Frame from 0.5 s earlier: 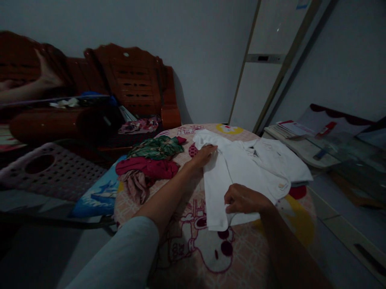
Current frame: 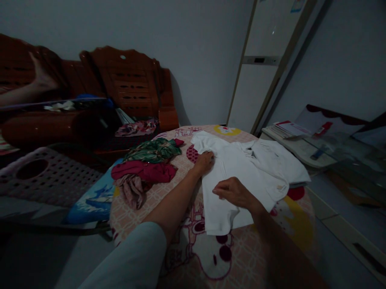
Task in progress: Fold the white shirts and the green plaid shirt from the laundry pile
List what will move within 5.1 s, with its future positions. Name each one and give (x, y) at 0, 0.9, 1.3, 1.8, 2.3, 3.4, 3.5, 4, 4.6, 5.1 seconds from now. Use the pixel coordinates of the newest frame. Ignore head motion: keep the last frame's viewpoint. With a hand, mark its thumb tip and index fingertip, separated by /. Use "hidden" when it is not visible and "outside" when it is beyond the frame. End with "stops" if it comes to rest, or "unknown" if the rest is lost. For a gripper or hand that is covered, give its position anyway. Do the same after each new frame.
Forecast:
white shirt: (238, 173) (237, 176) (236, 168) (236, 168) (236, 169) (238, 175) (238, 176) (238, 174) (231, 175) (221, 177)
right hand: (214, 193)/(218, 200) (210, 201)/(206, 200) (224, 176)/(223, 181) (228, 176)/(227, 180) (228, 177)/(226, 181) (201, 210)/(201, 206) (204, 210)/(201, 204) (210, 204)/(203, 199) (198, 207)/(190, 208) (184, 209)/(175, 210)

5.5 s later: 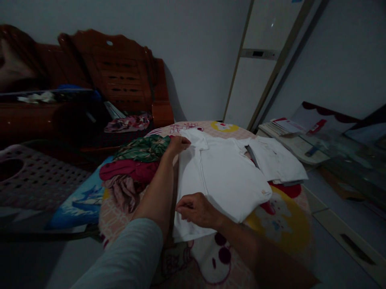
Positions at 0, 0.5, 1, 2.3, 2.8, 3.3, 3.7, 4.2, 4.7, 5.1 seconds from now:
left hand: (188, 147)/(190, 145) (201, 155)/(203, 149) (210, 162)/(207, 153) stops
right hand: (178, 212)/(176, 215) (196, 193)/(195, 196) (258, 200)/(251, 189) unknown

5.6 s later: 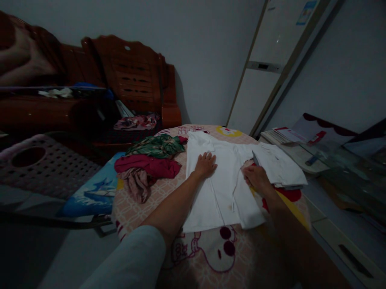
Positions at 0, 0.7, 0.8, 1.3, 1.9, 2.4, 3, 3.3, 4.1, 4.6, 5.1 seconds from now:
left hand: (216, 165)/(215, 157) (216, 166)/(215, 157) (217, 165)/(215, 156) (216, 165)/(216, 157) (198, 150)/(201, 148) (228, 171)/(231, 173) (242, 212)/(245, 212) (238, 212)/(243, 216) (220, 154)/(222, 151) (223, 155)/(223, 151) (225, 152)/(226, 146)
right hand: (243, 171)/(243, 176) (245, 147)/(245, 148) (244, 143)/(244, 144) (222, 142)/(221, 144) (240, 167)/(240, 168) (237, 168)/(238, 169) stops

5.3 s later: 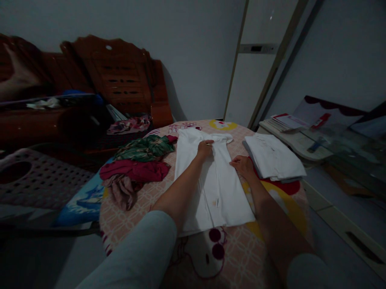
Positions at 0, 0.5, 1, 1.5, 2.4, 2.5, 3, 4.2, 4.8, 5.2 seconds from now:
white shirt: (210, 178) (211, 179) (210, 182) (209, 180) (207, 177) (208, 178) (208, 178) (206, 180) (207, 177) (203, 170)
left hand: (211, 148)/(214, 142) (211, 156)/(214, 149) (217, 173)/(214, 175) (218, 186)/(222, 186) (230, 214)/(235, 204) (228, 210)/(233, 191) (187, 163)/(187, 154) (210, 182)/(213, 176) (226, 224)/(226, 223) (214, 200)/(213, 200)
right hand: (230, 163)/(232, 164) (228, 163)/(227, 160) (229, 163)/(227, 160) (229, 163)/(228, 160) (230, 163)/(228, 159) (230, 163)/(228, 159) (230, 163)/(228, 160) (231, 163)/(229, 160) (231, 163)/(228, 160) (219, 179)/(218, 178)

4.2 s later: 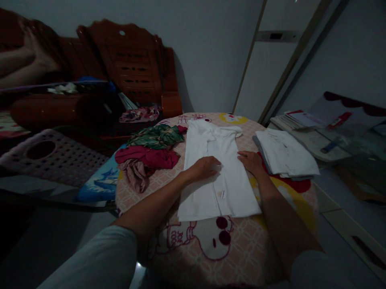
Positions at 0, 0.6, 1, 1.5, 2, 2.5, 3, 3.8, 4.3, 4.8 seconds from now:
white shirt: (215, 170) (216, 168) (214, 160) (213, 156) (213, 156) (213, 153) (212, 145) (216, 160) (218, 177) (219, 182)
left hand: (218, 173)/(221, 168) (232, 213)/(233, 212) (222, 190)/(222, 190) (216, 177)/(214, 176) (208, 183)/(210, 180) (207, 148)/(213, 151) (213, 163)/(215, 157) (203, 183)/(217, 187) (221, 190)/(222, 190) (193, 132)/(195, 132)
right hand: (239, 156)/(237, 153) (239, 157)/(237, 153) (228, 170)/(226, 169) (235, 168)/(229, 169) (239, 174)/(241, 172) (238, 152)/(239, 154) (231, 158)/(229, 155) (236, 182)/(231, 185) (235, 188)/(240, 192) (243, 136)/(241, 141)

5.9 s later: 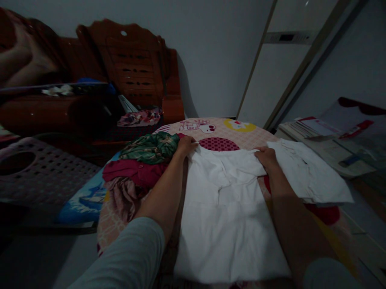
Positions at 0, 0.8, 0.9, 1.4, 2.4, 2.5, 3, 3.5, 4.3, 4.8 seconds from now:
left hand: (195, 145)/(196, 144) (195, 145)/(197, 142) (195, 145)/(196, 142) (207, 153)/(206, 154) (224, 158)/(223, 156) (224, 160)/(226, 159) (202, 146)/(205, 142) (222, 159)/(223, 158) (222, 156)/(223, 156) (212, 147)/(215, 147)
right hand: (253, 152)/(252, 151) (251, 155)/(249, 152) (251, 155)/(248, 154) (224, 164)/(219, 162) (226, 169)/(221, 170) (226, 169)/(221, 171) (224, 179)/(216, 169) (231, 172)/(226, 172) (227, 193)/(226, 194) (220, 177)/(222, 181)

